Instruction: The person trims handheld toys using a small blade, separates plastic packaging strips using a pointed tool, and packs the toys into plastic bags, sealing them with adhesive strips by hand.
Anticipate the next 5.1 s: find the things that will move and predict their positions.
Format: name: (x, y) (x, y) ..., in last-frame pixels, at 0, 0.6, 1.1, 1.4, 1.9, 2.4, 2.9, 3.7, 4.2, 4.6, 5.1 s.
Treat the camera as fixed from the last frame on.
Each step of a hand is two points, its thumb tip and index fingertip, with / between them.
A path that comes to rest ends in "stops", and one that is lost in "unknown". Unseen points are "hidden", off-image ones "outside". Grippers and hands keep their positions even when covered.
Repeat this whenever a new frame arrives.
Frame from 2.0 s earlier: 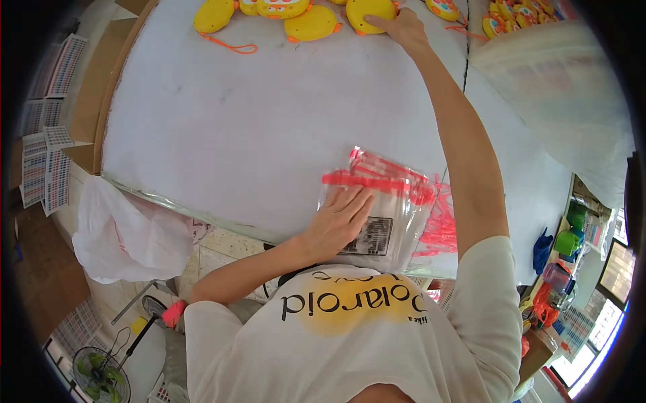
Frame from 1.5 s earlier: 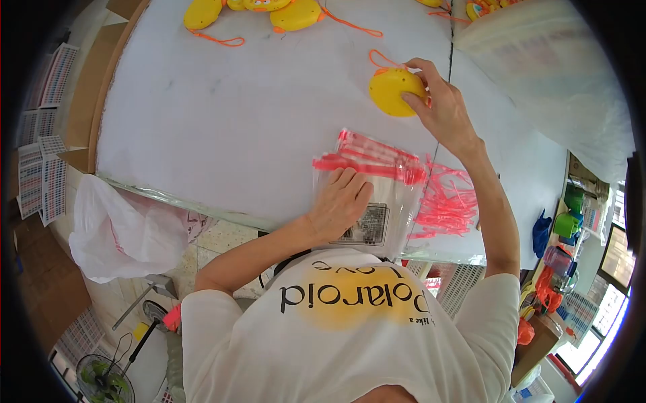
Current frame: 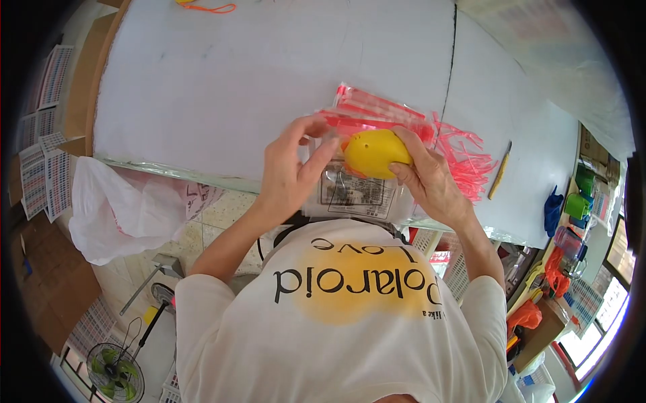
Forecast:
yellow duck toy with orange strap: (376, 153) (363, 181) (361, 186) (365, 186) (366, 184) (365, 183) (362, 188) (88, 25) hidden hidden hidden
yellow duck toy with orange strap: hidden hidden hidden hidden hidden hidden hidden outside (374, 39) (395, 155) (380, 139)
clear plastic bag with printed label: (357, 176) (361, 174) (360, 177) (364, 180) (364, 172) (364, 173) (364, 184) (88, 25) hidden hidden hidden
clear plastic bag with printed label: hidden hidden hidden hidden hidden hidden hidden (350, 159) (358, 162) (359, 174) (356, 172)
pink adhesive backing strip: hidden hidden hidden (369, 136) (470, 135) hidden hidden hidden hidden hidden hidden
left hand: (332, 143)/(332, 140) (345, 129)/(355, 128) (348, 134)/(359, 132) (345, 141)/(351, 141) (335, 138)/(340, 139) (337, 142)/(343, 140) (322, 152)/(325, 158) (351, 161)/(354, 134) (361, 154)/(365, 140) (357, 151)/(364, 134) (338, 147)/(338, 132)
right hand: (392, 162)/(393, 127) (372, 145)/(375, 132) (361, 137)/(361, 128) (375, 132)/(376, 125) (491, 138)/(491, 134) (408, 146)/(409, 133) (424, 161)/(416, 162) outside (389, 35)/(386, 25) (415, 164)/(405, 128) (398, 153)/(406, 115)

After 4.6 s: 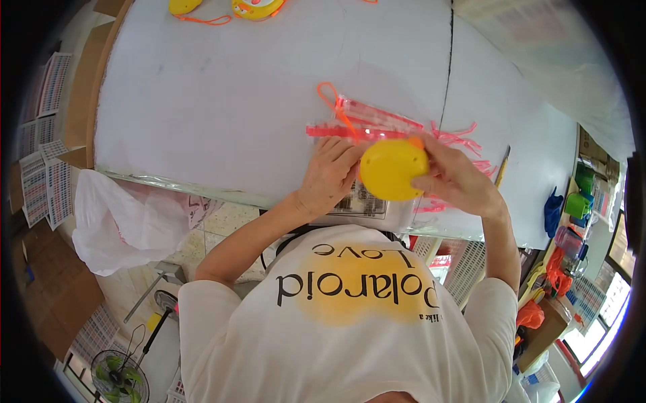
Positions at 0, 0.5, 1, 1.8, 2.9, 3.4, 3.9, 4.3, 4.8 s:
yellow duck toy with orange strap: (394, 169) (379, 152) (357, 186) (356, 194) (367, 194) (368, 193) (371, 194) (162, 71) (121, 31)
clear plastic bag with printed label: (358, 186) (356, 187) (358, 184) (355, 190) (367, 182) (367, 184) (369, 189) (156, 72) (120, 32)
clear plastic bag with printed label: hidden hidden hidden hidden hidden hidden hidden (285, 125) (275, 112)
pink adhesive backing strip: (348, 132) hidden hidden (344, 134) (465, 136) (468, 124) (468, 124) hidden hidden
pink adhesive backing strip: hidden hidden hidden hidden hidden hidden hidden (324, 100) (311, 90)
left hand: (356, 164)/(363, 147) (337, 162)/(336, 148) (340, 136)/(344, 140) (342, 147)/(347, 143) (334, 152)/(339, 152) (340, 153)/(345, 153) (325, 164)/(328, 168) (104, 111)/(97, 110) (268, 105)/(252, 70)
right hand: (413, 177)/(403, 141) (397, 166)/(403, 128) (386, 178)/(379, 162) (352, 147)/(348, 133) (486, 141)/(486, 138) (420, 153)/(418, 142) (424, 167)/(417, 169) (367, 54)/(360, 45) (267, 19)/(240, 3)

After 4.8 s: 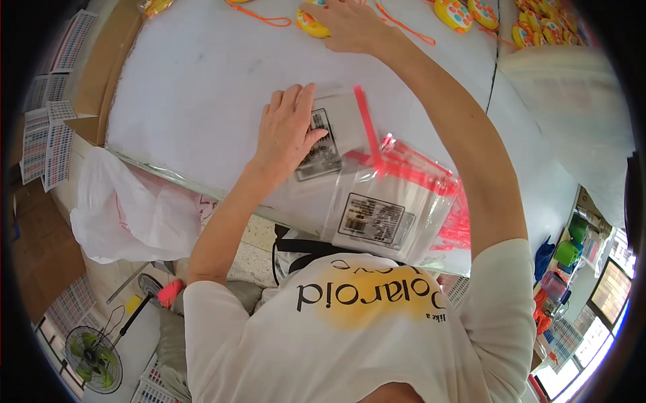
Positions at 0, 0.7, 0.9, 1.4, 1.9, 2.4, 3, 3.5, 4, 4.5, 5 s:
yellow duck toy with orange strap: (316, 19) (462, 104) (474, 134) (464, 146) (447, 204) (416, 196) (419, 209) (406, 221) (390, 239) (393, 238) (392, 232)
clear plastic bag with printed label: (328, 139) (399, 203) (399, 213) (391, 219) (389, 224) (391, 231) (395, 235) (388, 229) (387, 232) (391, 232) (394, 221)
pink adhesive backing strip: (367, 126) (424, 146) (418, 175) (406, 173) (389, 177) hidden hidden hidden hidden (399, 188) (482, 182)
left hand: (320, 129)/(313, 90) (364, 185)/(351, 185) (376, 205)/(369, 194) (398, 208)/(413, 194) (397, 210)/(406, 200) (401, 226)/(405, 223) (387, 195)/(382, 194) (381, 190)/(381, 193) (387, 194)/(394, 191) (387, 197)/(392, 198) (373, 187)/(377, 187)
right hand: (330, 35)/(307, 10) (470, 117)/(469, 102) (482, 148)/(481, 133) (472, 152)/(483, 129) (454, 216)/(467, 183) (430, 216)/(445, 180) (439, 213)/(442, 185) (428, 219)/(424, 199) (405, 199)/(407, 192) (411, 193)/(412, 189) (504, 204)/(506, 199)

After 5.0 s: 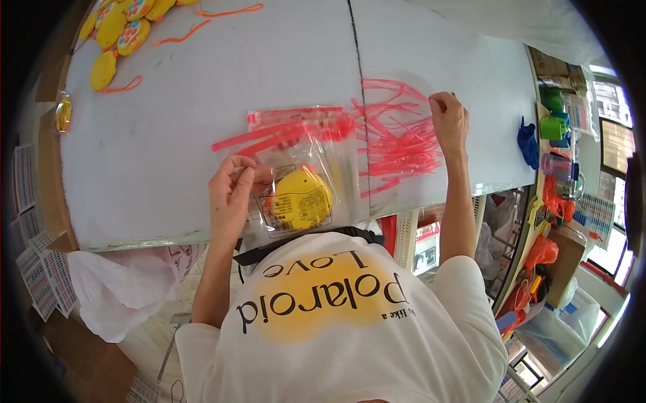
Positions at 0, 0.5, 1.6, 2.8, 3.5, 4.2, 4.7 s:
yellow duck toy with orange strap: (300, 199) (297, 200) (39, 170) hidden hidden hidden hidden
yellow duck toy with orange strap: (103, 71) (103, 71) (103, 71) (94, 85) (209, 86) (296, 170) (280, 180)
clear plastic bag with printed label: (294, 187) (291, 190) (38, 171) hidden hidden hidden hidden
clear plastic bag with printed label: hidden hidden (275, 190) (271, 178) (266, 190) (280, 192) (280, 225)
left hand: (250, 168)/(256, 166) (246, 176)/(253, 167) (66, 215)/(53, 207) (275, 185)/(270, 171) (278, 176)/(273, 148) (269, 172)/(271, 161) (276, 212)/(270, 209)
right hand: (433, 105)/(432, 99) (330, 151)/(329, 136) (363, 191)/(368, 167) (92, 95)/(88, 80) (207, 97)/(215, 60) (317, 189)/(305, 156) (297, 179)/(297, 144)

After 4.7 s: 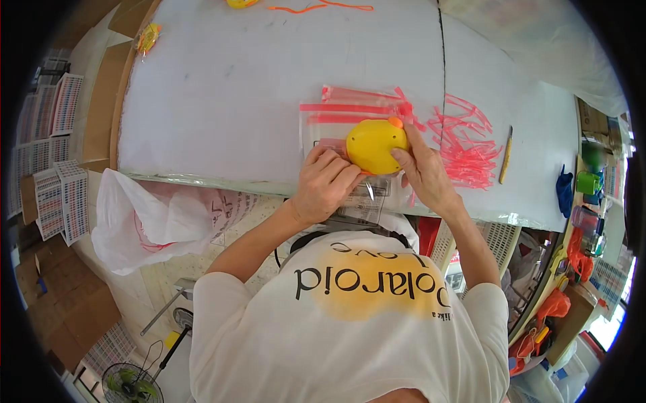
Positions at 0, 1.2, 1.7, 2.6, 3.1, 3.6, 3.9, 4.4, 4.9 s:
yellow duck toy with orange strap: (378, 146) (373, 189) (372, 179) (376, 172) (373, 176) (116, 34) (120, 36) (128, 38) hidden
clear plastic bag with printed label: (358, 191) (363, 187) (366, 179) (371, 165) (371, 173) (115, 35) (120, 36) (128, 38) hidden
pink adhesive backing strip: hidden hidden (355, 136) (395, 91) stops
left hand: (362, 176)/(360, 169) (346, 147)/(358, 142) (344, 142)/(351, 140) (336, 140)/(347, 136) (330, 153)/(332, 155) (181, 78)/(161, 55) (355, 159)/(344, 118) (324, 108)/(311, 71) outside
right hand: (393, 149)/(398, 122) (361, 141)/(357, 131) (367, 133)/(369, 126) (407, 136)/(403, 130) (422, 152)/(415, 153) (459, 86)/(460, 71) (343, 18)/outside (367, 9)/outside outside

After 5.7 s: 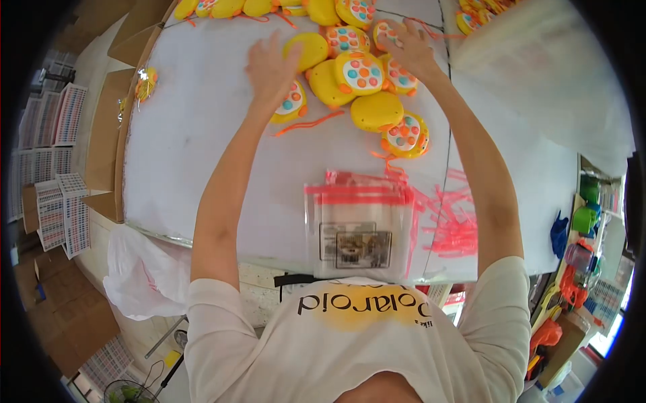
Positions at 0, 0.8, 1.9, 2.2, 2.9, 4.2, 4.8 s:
yellow duck toy with orange strap: (405, 135) (408, 138) (450, 142) (455, 161) stops
yellow duck toy with orange strap: (378, 111) (378, 111) (371, 120) (366, 125) (460, 141) (460, 213) (460, 212)
bunch of yellow duck toys: (341, 69) (352, 77) stops
small blade with yellow handle: (502, 221) (502, 221) (502, 221) (502, 221) (540, 248) (512, 267) (507, 271)
left hand: (305, 51)/(284, 34) (368, 238)/(372, 229) (383, 136)/(379, 108) (391, 138)/(379, 103) (491, 140)/(490, 134) (485, 214)/(483, 208) (488, 215)/(485, 200)
right hand: (382, 43)/(382, 25) (420, 161)/(413, 132) (463, 158)/(475, 138) (508, 217)/(516, 215) (530, 250)/(527, 240) (499, 262)/(505, 249) (497, 260)/(502, 259)

